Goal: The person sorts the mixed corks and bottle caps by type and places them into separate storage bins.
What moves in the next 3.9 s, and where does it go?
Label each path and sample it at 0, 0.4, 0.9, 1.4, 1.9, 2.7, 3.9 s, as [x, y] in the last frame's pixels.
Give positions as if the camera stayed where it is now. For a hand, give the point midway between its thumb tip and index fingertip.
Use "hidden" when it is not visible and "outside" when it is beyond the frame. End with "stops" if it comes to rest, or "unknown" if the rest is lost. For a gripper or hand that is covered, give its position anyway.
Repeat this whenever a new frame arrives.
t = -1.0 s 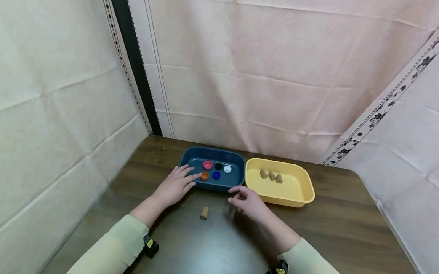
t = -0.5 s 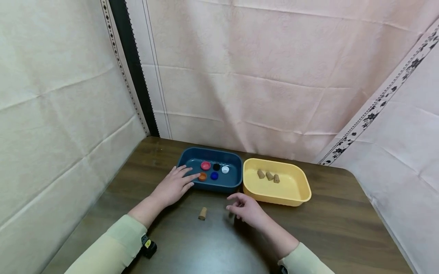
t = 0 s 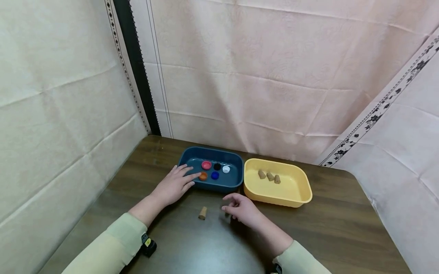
tan tapered cork: [203, 212] [203, 212] [204, 211] [203, 211] [211, 203] [246, 188] hidden
right hand: [221, 204] [209, 208] [200, 212] [200, 211] [207, 203] [243, 188] unknown

